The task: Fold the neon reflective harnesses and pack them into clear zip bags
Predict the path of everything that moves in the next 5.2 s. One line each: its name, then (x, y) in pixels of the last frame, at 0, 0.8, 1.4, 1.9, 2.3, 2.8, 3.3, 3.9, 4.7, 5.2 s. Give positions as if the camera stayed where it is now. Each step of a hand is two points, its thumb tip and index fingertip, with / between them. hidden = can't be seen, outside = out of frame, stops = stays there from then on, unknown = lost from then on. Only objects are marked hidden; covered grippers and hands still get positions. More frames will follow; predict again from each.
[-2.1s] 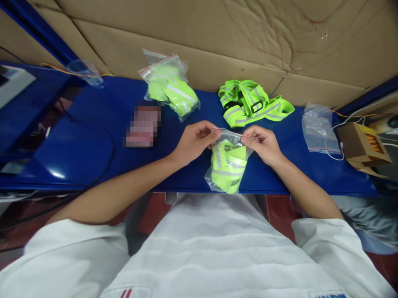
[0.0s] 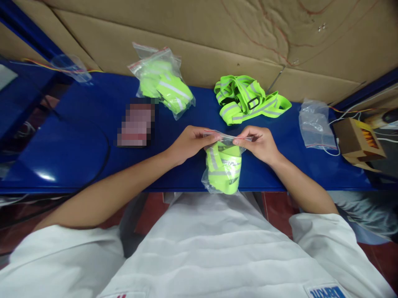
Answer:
clear zip bag with folded neon harness: (223, 165) (225, 157) (206, 101) (200, 87) stops
neon reflective harness with black buckle: (252, 108) (252, 108) (252, 108) (248, 111) (248, 110) (240, 131) (242, 172) (238, 173) (236, 172) (241, 169)
bunched neon reflective harness: (238, 88) (238, 88) (238, 88) (243, 88) (250, 87) (256, 96) (258, 102) stops
left hand: (225, 138)/(225, 137) (220, 126)/(223, 126) (204, 107)/(184, 61) (228, 104)/(227, 92) (233, 118)/(234, 103) (203, 129)/(220, 128) (216, 134)/(197, 141) (216, 148)/(214, 139) (224, 148)/(217, 129) (214, 122)/(208, 123)
right hand: (232, 145)/(238, 142) (242, 135)/(246, 138) (240, 126)/(239, 114) (249, 99)/(250, 92) (253, 107)/(254, 99) (266, 103)/(266, 96) (250, 118)/(241, 107) (225, 153)/(224, 138) (237, 145)/(237, 125) (270, 109)/(265, 97)

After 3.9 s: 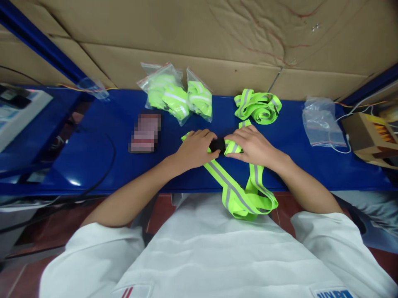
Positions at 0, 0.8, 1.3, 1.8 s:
neon reflective harness with black buckle: (239, 174) (236, 173) (238, 168) (239, 165)
left hand: (218, 150)/(216, 141) (226, 150)/(219, 132) (211, 126)/(207, 127) (151, 64)/(159, 73)
right hand: (227, 155)/(225, 140) (237, 146)/(237, 127) (265, 110)/(261, 99) (359, 65)/(330, 74)

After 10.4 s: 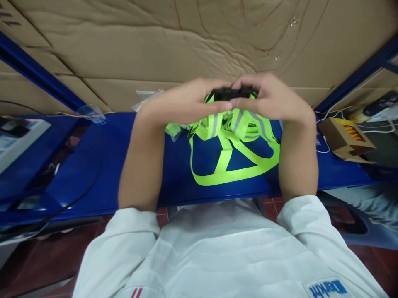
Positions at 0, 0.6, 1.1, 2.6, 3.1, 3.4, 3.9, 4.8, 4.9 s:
neon reflective harness with black buckle: (231, 137) (241, 101) (231, 89) (226, 95) (231, 103) (225, 93) (228, 94) (228, 89) (227, 89)
left hand: (231, 112)/(229, 111) (253, 64)/(251, 64) (225, 33)/(246, 46) outside/(245, 34) (249, 23)/(247, 61) (225, 15)/(245, 40) (226, 17)/(254, 29) (231, 13)/(269, 32) (233, 16)/(267, 40)
right hand: (228, 112)/(229, 110) (257, 52)/outside (258, 37)/(223, 46) unknown

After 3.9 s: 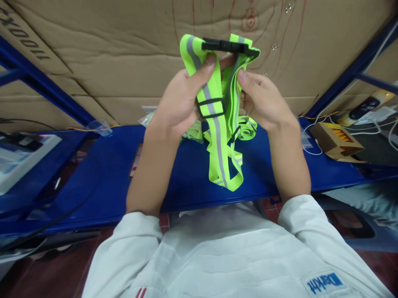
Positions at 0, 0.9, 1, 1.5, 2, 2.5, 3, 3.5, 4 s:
neon reflective harness with black buckle: (221, 108) (221, 104) (221, 104) (224, 104) (226, 109) (226, 114) (234, 107) (227, 117) (224, 120)
left hand: (216, 56)/(237, 62) (219, 55)/(245, 68) (220, 57)/(245, 72) (230, 47)/(242, 79) (239, 82)/(242, 82) (234, 91)/(234, 80) (245, 106)/(248, 90) (238, 97)/(250, 97) (235, 89)/(245, 94)
right hand: (233, 73)/(230, 92) (236, 63)/(233, 68) (236, 64)/(234, 68) (231, 73)/(236, 73) (232, 77)/(242, 74) (249, 106)/(235, 67) (252, 75)/(250, 59) (250, 83)/(240, 66) (259, 107)/(240, 63)

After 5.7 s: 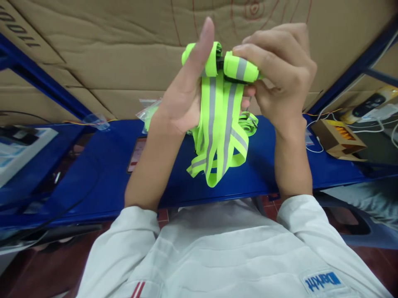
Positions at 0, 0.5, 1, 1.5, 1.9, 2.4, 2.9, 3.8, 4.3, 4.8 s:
neon reflective harness with black buckle: (220, 103) (221, 97) (228, 94) (235, 76) (228, 90) (215, 97) (234, 84) (225, 87) (229, 82) (229, 83)
left hand: (221, 4)/(254, 69) (233, 91)/(239, 75) (230, 87)/(241, 67) (241, 103)/(243, 96) (239, 101)/(241, 96) (229, 81)/(238, 74) (242, 94)/(246, 89) (238, 114)/(239, 99) (238, 112)/(238, 101) (243, 113)/(244, 101)
right hand: (249, 75)/(230, 53) (230, 104)/(237, 66) (242, 78)/(234, 53) (243, 79)/(246, 30) (246, 74)/(231, 46) (237, 99)/(219, 62) (238, 76)/(244, 51) (230, 91)/(236, 56) (236, 78)/(244, 46) (238, 79)/(245, 41)

